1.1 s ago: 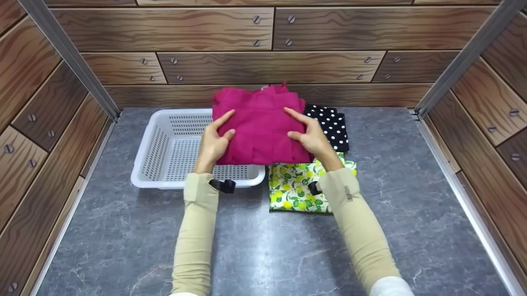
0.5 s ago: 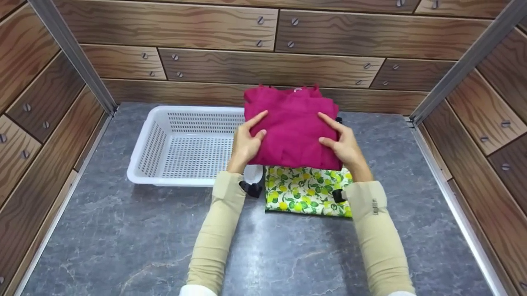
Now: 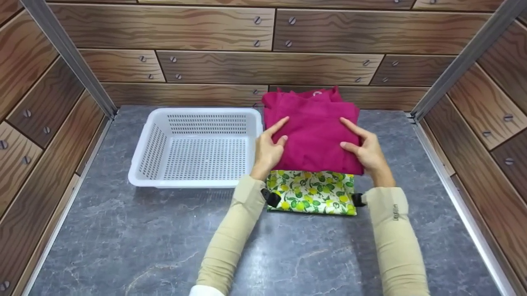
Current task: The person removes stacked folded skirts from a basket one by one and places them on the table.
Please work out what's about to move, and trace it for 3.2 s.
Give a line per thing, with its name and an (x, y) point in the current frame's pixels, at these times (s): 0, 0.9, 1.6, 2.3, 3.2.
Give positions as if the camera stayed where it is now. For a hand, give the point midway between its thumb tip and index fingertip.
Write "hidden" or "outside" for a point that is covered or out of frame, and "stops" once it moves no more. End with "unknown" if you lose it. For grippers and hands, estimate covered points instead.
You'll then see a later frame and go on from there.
folded magenta skirt: (313, 132) (357, 152) (383, 163) (398, 175) (386, 184)
left hand: (294, 131) (337, 150) (362, 163) (381, 180) (372, 193)
right hand: (345, 135) (387, 152) (413, 164) (426, 174) (417, 187)

